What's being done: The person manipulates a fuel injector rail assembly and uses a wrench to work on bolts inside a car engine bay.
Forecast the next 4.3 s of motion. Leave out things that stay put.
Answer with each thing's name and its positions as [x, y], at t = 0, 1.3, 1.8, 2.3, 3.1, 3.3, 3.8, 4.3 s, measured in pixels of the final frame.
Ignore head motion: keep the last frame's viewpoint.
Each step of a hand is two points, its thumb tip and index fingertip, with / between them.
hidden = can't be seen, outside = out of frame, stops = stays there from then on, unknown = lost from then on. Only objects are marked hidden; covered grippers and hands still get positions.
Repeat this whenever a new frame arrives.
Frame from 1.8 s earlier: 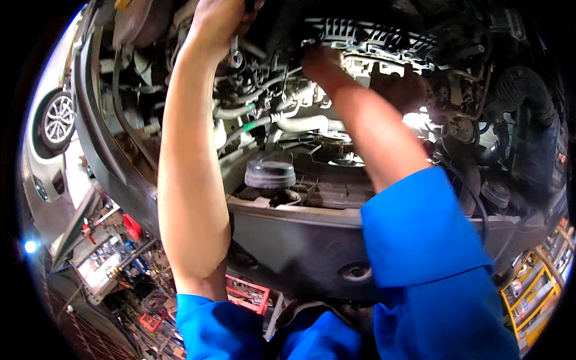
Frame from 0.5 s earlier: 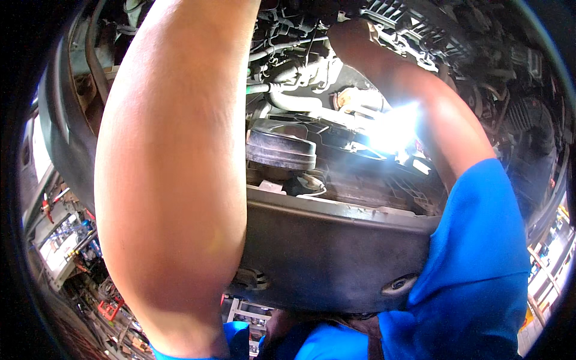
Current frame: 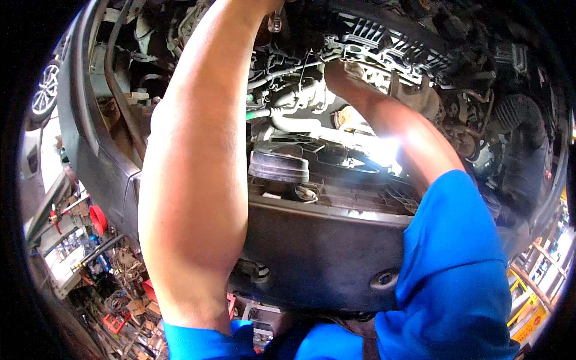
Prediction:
bunch of wrenches and pliers: [276, 16] [284, 20] [284, 13] [285, 14] [289, 10] outside outside [290, 25]
right hand: [333, 76]/[332, 72] [347, 58]/[348, 57] [346, 61]/[346, 60] [345, 63]/[348, 64] [340, 80]/[340, 84] [343, 77]/[343, 81] [328, 82]/[334, 88] [336, 83]/[337, 81]

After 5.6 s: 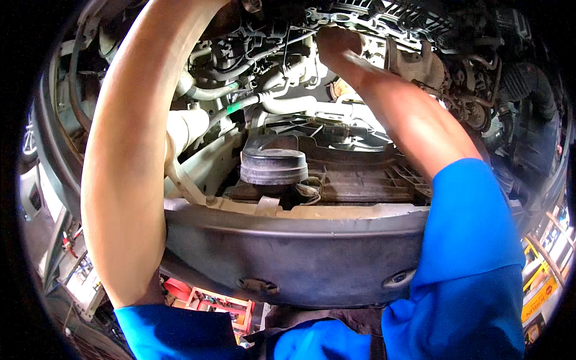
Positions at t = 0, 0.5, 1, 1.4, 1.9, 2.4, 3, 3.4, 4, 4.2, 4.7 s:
bunch of wrenches and pliers: [251, 4] outside outside outside [255, 8] outside [235, 8] [238, 3] outside outside [243, 0]
small slim wrench: hidden hidden [302, 47] hidden hidden hidden hidden [324, 44] [306, 41] hidden hidden
right hand: [331, 46]/[331, 43] [316, 56]/[330, 48] [315, 57]/[317, 55] [319, 53]/[317, 53] [329, 35]/[331, 35] [328, 44]/[330, 39] [335, 38]/[347, 33] [332, 49]/[339, 44] [319, 74]/[320, 66] [326, 40]/[324, 39] [329, 32]/[328, 32]

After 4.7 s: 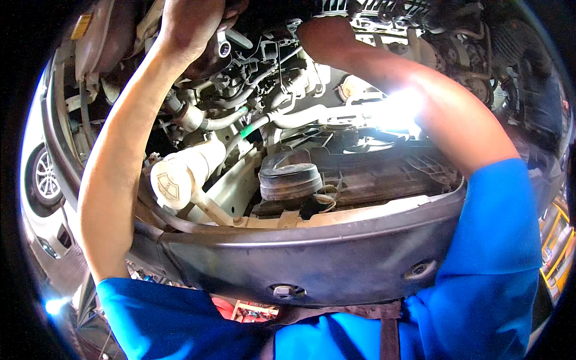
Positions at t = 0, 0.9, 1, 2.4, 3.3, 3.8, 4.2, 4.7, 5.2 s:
right hand: [316, 41]/[316, 41] [323, 49]/[327, 45] [323, 48]/[328, 45] [311, 48]/[315, 43] [321, 60]/[328, 49] [319, 66]/[320, 63] [319, 43]/[317, 41] [318, 45]/[316, 45] [336, 55]/[330, 34]

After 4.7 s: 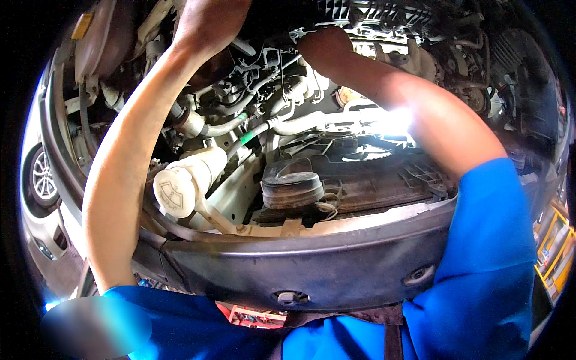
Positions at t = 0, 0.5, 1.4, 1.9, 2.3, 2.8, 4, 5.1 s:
right hand: [319, 53]/[317, 53] [336, 63]/[331, 42] [327, 62]/[327, 58] [320, 67]/[321, 58] [322, 56]/[323, 54] [327, 64]/[326, 61] [321, 69]/[319, 64] [313, 61]/[314, 61]

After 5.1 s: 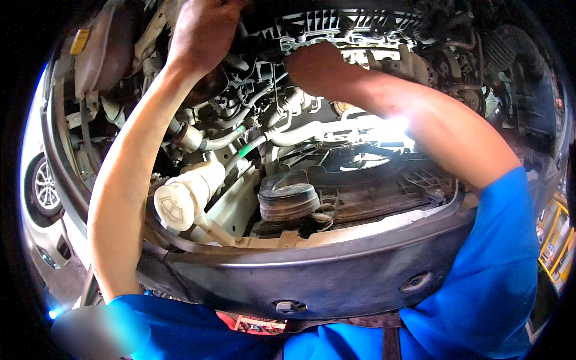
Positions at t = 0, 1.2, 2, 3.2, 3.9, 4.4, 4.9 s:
right hand: [306, 72]/[307, 72] [311, 96]/[309, 93] [291, 86]/[295, 91] [312, 79]/[309, 74] [318, 79]/[317, 77] [322, 82]/[319, 77] [315, 89]/[313, 86]

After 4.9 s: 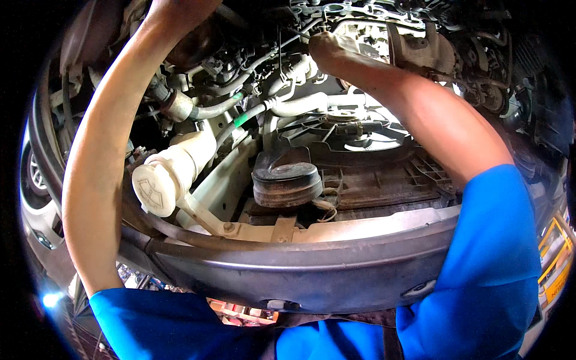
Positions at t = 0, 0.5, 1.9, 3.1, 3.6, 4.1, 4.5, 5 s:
right hand: [322, 58]/[320, 54] [319, 52]/[321, 45] [322, 49]/[322, 45] [321, 39]/[318, 38] [323, 44]/[320, 41] [319, 50]/[319, 48] [321, 44]/[320, 42] [324, 38]/[322, 39]

